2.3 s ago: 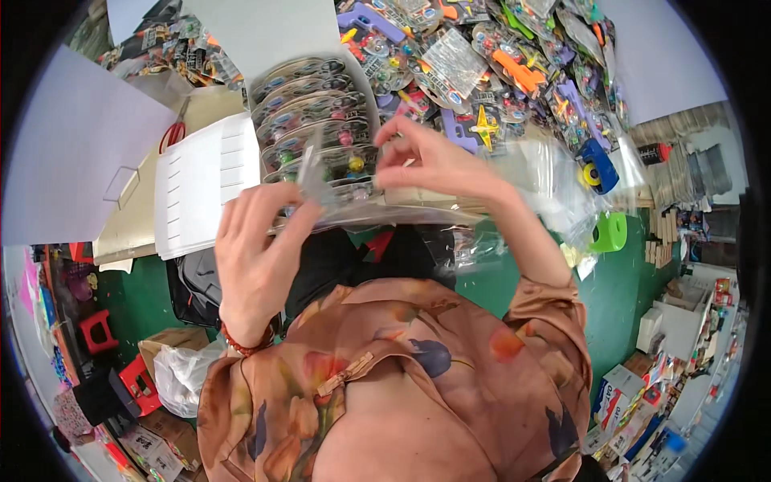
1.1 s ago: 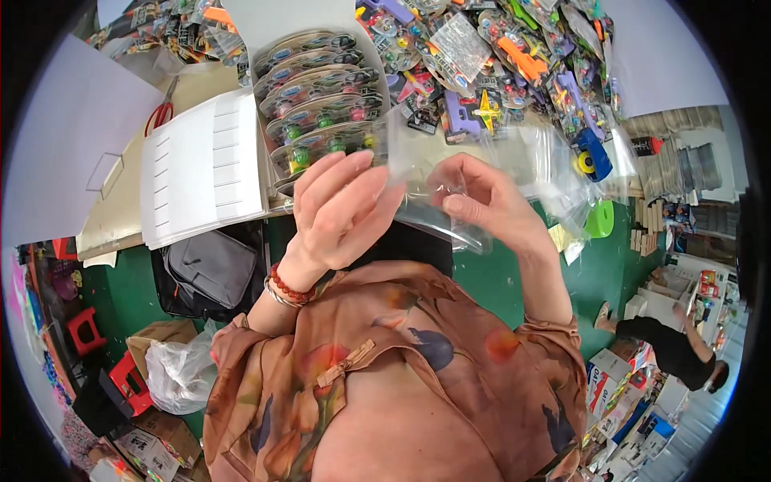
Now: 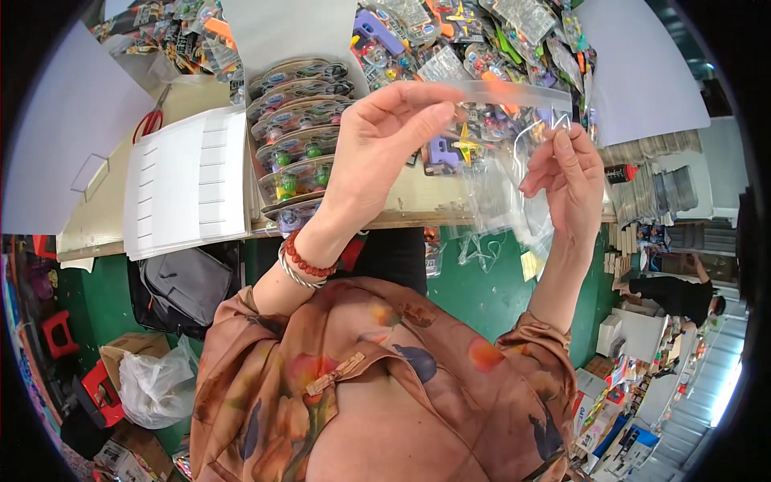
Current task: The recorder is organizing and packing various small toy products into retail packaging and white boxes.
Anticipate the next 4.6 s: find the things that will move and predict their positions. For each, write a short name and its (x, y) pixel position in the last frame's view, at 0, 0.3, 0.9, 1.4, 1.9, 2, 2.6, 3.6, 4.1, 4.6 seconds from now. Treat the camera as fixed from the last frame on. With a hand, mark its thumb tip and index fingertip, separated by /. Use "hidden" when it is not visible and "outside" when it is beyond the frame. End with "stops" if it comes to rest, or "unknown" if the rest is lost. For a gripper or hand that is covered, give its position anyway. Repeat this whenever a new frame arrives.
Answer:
black printed display box filled with toy packs: (299, 130) (299, 130) (299, 130) (299, 130) (299, 130) (299, 130) (299, 130) (326, 134) stops
clear plastic wrapping sheet: (512, 145) (495, 144) (494, 171) (477, 200) (489, 183) (507, 195) (369, 294) (543, 172) (385, 73) (317, 55)
left hand: (453, 119)/(461, 99) (444, 118)/(458, 103) (449, 136)/(454, 128) (469, 169)/(471, 163) (388, 135)/(410, 134) (368, 115)/(396, 120) (289, 127)/(320, 150) (281, 192)/(307, 154) (300, 205)/(304, 183) (299, 193)/(267, 165)
right hand: (567, 134)/(547, 136) (561, 139)/(544, 136) (534, 174)/(546, 141) (480, 177)/(484, 149) (586, 216)/(593, 216) (589, 213)/(596, 213) (429, 157)/(376, 182) (646, 190)/(636, 186) outside outside

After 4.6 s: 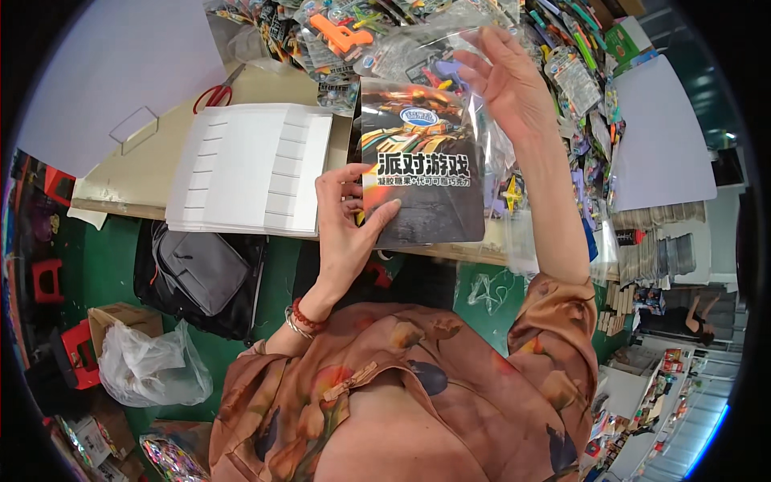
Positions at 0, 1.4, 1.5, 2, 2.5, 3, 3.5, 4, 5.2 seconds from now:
black printed display box filled with toy packs: (419, 164) (417, 164) (418, 164) (419, 165) (419, 163) (420, 164) (418, 165) (417, 166) (420, 181)
clear plastic wrapping sheet: (452, 96) (419, 210) (423, 213) (426, 207) (423, 188) (422, 186) (423, 191) (418, 203) (423, 232)
left hand: (395, 207)/(371, 175) (397, 208)/(384, 214) (399, 209)/(378, 203) (378, 210)/(341, 180) (382, 215)/(347, 185) (380, 215)/(343, 187) (384, 219)/(344, 189) (386, 226)/(344, 187) (355, 199)/(375, 179)
right hand: (493, 39)/(481, 32) (460, 95)/(463, 104) (456, 96)/(462, 107) (449, 103)/(470, 72) (444, 97)/(439, 79) (397, 71)/(381, 59) (390, 77)/(397, 90) (391, 73)/(406, 97) (504, 208)/(478, 191)

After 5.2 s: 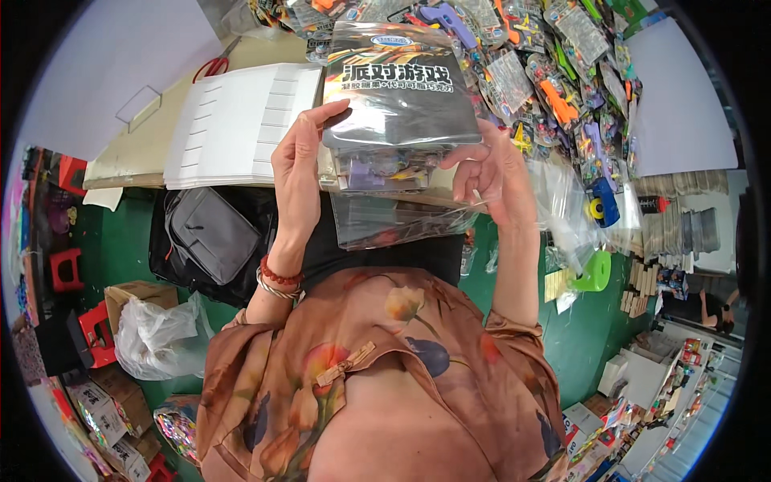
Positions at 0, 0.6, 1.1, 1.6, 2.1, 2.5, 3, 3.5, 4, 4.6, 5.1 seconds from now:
black printed display box filled with toy packs: (395, 106) (397, 94) (396, 89) (396, 88) (394, 91) (395, 81) (399, 77) (392, 93) (389, 137) (386, 152) (386, 152)
clear plastic wrapping sheet: (400, 157) (415, 180) (486, 177) (435, 60) (425, 54) (419, 42) (445, 51) (386, 218) (388, 236) (391, 256) (404, 231)
left hand: (315, 118)/(343, 104) (333, 131)/(321, 80) (343, 133)/(338, 74) (334, 129)/(343, 97) (340, 146)/(344, 118) (388, 159)/(398, 124) (373, 154)/(401, 124) (380, 146)/(403, 119) (351, 152)/(372, 126) (347, 266)/(357, 262) (364, 255)/(375, 241)
right hand: (495, 132)/(466, 119) (487, 115)/(467, 99) (468, 124)/(477, 101) (467, 131)/(474, 121) (460, 143)/(469, 137) (464, 151)/(467, 148) (483, 40)/(479, 38) (461, 279)/(458, 270) (415, 295)/(412, 294) (427, 292)/(424, 287) (472, 232)/(462, 235)

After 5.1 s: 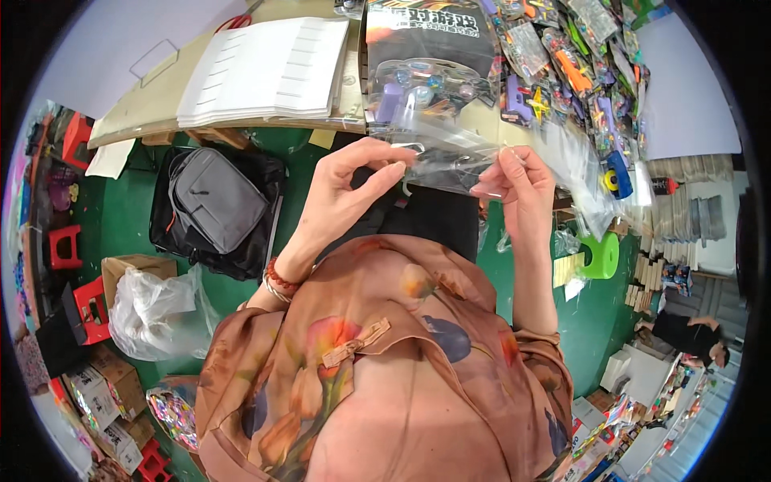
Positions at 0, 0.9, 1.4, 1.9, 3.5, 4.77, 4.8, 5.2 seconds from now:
black printed display box filled with toy packs: (428, 58) (428, 58) (428, 58) (428, 58) (428, 58) (425, 63) (424, 68) (423, 83)
clear plastic wrapping sheet: (440, 147) (438, 134) (436, 140) (426, 116) (419, 144) (413, 129) (413, 130) (416, 123)
left hand: (398, 167)/(410, 155) (407, 171)/(414, 154) (404, 163)/(404, 150) (409, 178)/(411, 171) (364, 191)/(379, 183) (368, 161)/(360, 134) (366, 168)/(359, 139) (362, 177)/(346, 145)
right hand: (508, 153)/(497, 159) (496, 158)/(488, 161) (492, 180)/(503, 164) (432, 181)/(435, 153) (520, 233)/(527, 227) (435, 167)/(439, 148) (435, 173)/(438, 158) (431, 179)/(446, 160)

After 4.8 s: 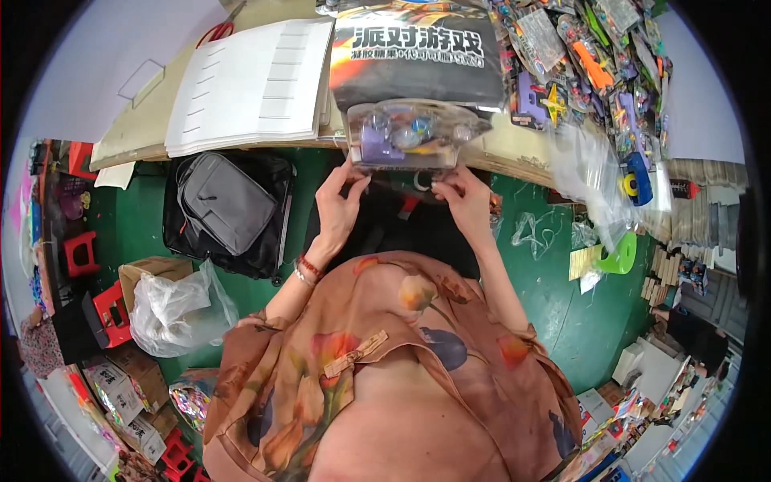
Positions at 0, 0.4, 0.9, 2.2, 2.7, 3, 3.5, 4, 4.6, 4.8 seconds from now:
black printed display box filled with toy packs: (416, 80) (416, 96) (409, 82) (591, 285) (523, 259) (503, 241) (498, 233) (513, 219) stops
clear plastic wrapping sheet: (407, 151) (412, 140) (406, 127) (607, 296) (531, 258) (511, 239) (505, 232) (534, 224) hidden hidden
left hand: (365, 181)/(355, 152) (362, 189)/(343, 156) (343, 169)/(343, 146) (555, 212)/(561, 221) (498, 210)/(500, 231) (442, 223)/(451, 215) (495, 234)/(495, 221) (514, 253)/(517, 248) (327, 210)/(310, 183) (205, 260)/(259, 222)
right hand: (439, 184)/(442, 167) (435, 190)/(452, 169) (448, 175)/(454, 165) (567, 283)/(549, 262) (506, 371)/(496, 356) (526, 224)/(515, 220) (526, 226)/(518, 224) (500, 365)/(505, 370) (458, 151)/(431, 123) (320, 156)/(299, 138)

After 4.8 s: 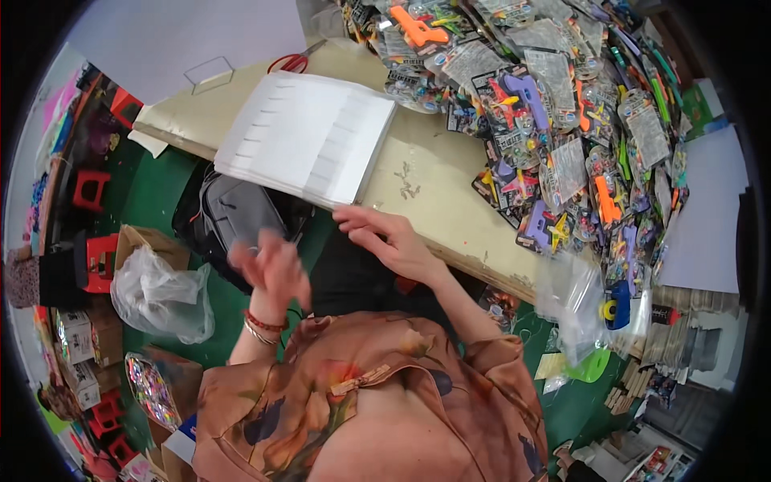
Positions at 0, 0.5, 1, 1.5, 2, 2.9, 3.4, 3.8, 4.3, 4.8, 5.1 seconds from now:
flat unfolded printed display box: hidden hidden hidden outside outside outside outside outside (380, 42) (345, 251) (428, 242)
left hand: (245, 295)/(300, 289) (376, 184)/(368, 147) (368, 57)/(358, 45) (353, 25)/(347, 32) outside outside unknown
right hand: (353, 237)/(341, 214) (495, 168)/(492, 159) (533, 190)/(528, 181) (469, 195)/(464, 189) (427, 242)/(421, 225) (422, 245)/(419, 227) (428, 216)/(441, 194) (598, 45)/(608, 62) (502, 168)/(511, 131) (379, 204)/(382, 197) (466, 205)/(450, 175)

